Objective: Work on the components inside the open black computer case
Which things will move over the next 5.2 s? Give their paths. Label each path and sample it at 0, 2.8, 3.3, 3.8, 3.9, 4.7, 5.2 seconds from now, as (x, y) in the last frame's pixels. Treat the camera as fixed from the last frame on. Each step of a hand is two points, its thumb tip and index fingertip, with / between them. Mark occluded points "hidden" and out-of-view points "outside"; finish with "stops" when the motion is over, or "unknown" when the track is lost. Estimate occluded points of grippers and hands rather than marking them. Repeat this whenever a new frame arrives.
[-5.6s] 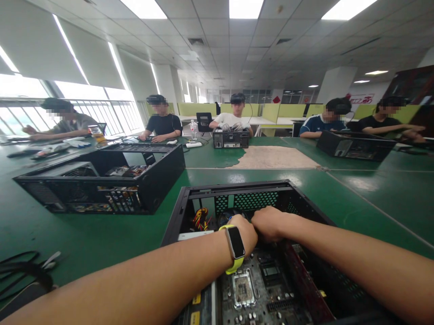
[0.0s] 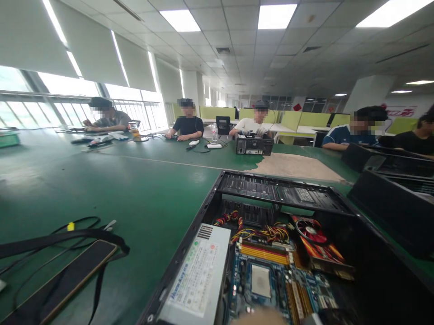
open black computer case with perforated front panel: (401, 215) (401, 215) (401, 215) (262, 244) (257, 241) (410, 213) (429, 215)
open black computer case with silver power supply: (285, 262) (162, 173) stops

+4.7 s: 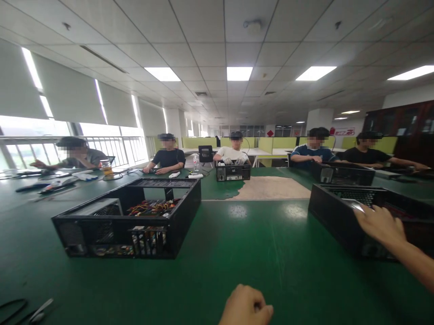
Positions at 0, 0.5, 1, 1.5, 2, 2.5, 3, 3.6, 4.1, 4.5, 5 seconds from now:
open black computer case with perforated front panel: (373, 221) (386, 221) stops
left hand: (276, 309)/(273, 322) outside outside outside outside outside outside outside stops
right hand: (347, 208)/(350, 207) outside outside outside outside outside outside outside outside stops

